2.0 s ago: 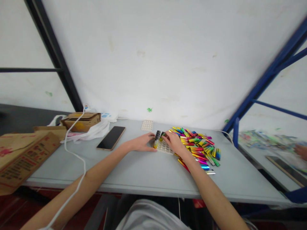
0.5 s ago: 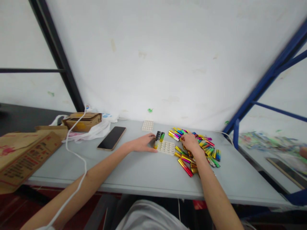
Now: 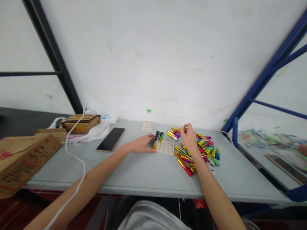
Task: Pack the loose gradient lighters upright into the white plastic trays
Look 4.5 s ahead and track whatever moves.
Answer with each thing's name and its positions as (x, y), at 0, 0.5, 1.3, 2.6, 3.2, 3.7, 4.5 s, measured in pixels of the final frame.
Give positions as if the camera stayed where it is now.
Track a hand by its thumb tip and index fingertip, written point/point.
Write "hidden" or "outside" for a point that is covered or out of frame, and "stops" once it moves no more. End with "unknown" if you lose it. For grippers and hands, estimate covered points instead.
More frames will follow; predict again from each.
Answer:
red-gold gradient lighter: (182, 128) (169, 128) (169, 133) (174, 133) (164, 138) (162, 140) (161, 139)
right hand: (181, 128)/(182, 127) (171, 129)/(174, 130) (164, 133)/(164, 134) (169, 129)/(170, 137) (163, 135)/(167, 141) (161, 140)/(164, 140) (175, 137)/(174, 137)

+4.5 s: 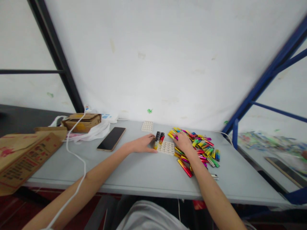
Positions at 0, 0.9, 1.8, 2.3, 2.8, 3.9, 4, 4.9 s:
silver-gold gradient lighter: hidden (171, 131) (172, 134) (173, 136) (172, 136) (165, 140) (163, 140) (161, 142)
right hand: (175, 138)/(174, 138) (171, 130)/(172, 132) unknown

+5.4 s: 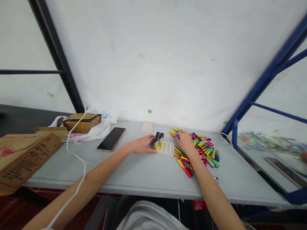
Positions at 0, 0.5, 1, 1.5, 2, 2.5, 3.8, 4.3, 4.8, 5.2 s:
magenta-gold gradient lighter: hidden hidden (174, 132) (174, 131) (174, 136) (172, 137) (161, 143) stops
right hand: (176, 136)/(176, 136) (180, 138)/(179, 137) (176, 126)/(176, 128) (176, 125)/(174, 129) (173, 128)/(175, 139) (171, 129)/(174, 140) (160, 138)/(161, 138) (164, 135)/(165, 137) (179, 137)/(178, 135) (179, 138)/(180, 136)

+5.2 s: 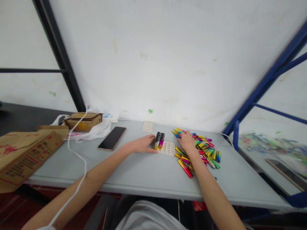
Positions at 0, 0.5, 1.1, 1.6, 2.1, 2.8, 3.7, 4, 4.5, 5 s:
blue-gold gradient lighter: (177, 135) (176, 129) (175, 134) (173, 136) (173, 137) (172, 136) (162, 144) stops
right hand: (179, 139)/(180, 137) (181, 125)/(180, 127) (174, 126)/(174, 129) (174, 125)/(173, 139) (170, 131)/(174, 141) (172, 126)/(168, 138) (160, 140)/(162, 139) (160, 141)/(162, 140) (159, 143)/(163, 140) (159, 144)/(162, 140)

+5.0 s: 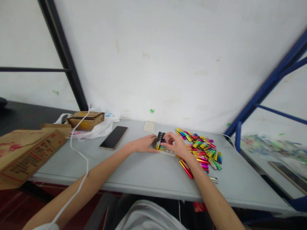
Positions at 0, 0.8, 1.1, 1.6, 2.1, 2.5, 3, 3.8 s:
blue-gold gradient lighter: hidden (181, 130) (180, 128) (178, 129) (177, 132) (178, 134) (174, 135) (168, 138)
right hand: (160, 144)/(163, 140) (181, 134)/(183, 132) (180, 130)/(181, 129) (179, 122)/(177, 127) (173, 128)/(175, 136) (173, 131)/(175, 138) unknown

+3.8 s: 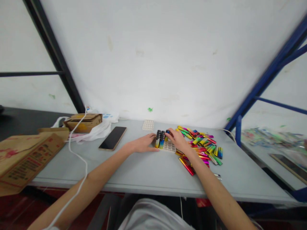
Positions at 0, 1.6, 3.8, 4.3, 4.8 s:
green-gold gradient lighter: hidden (186, 133) hidden (172, 134) (166, 139)
right hand: (166, 134)/(166, 135) (187, 135)/(187, 135) unknown

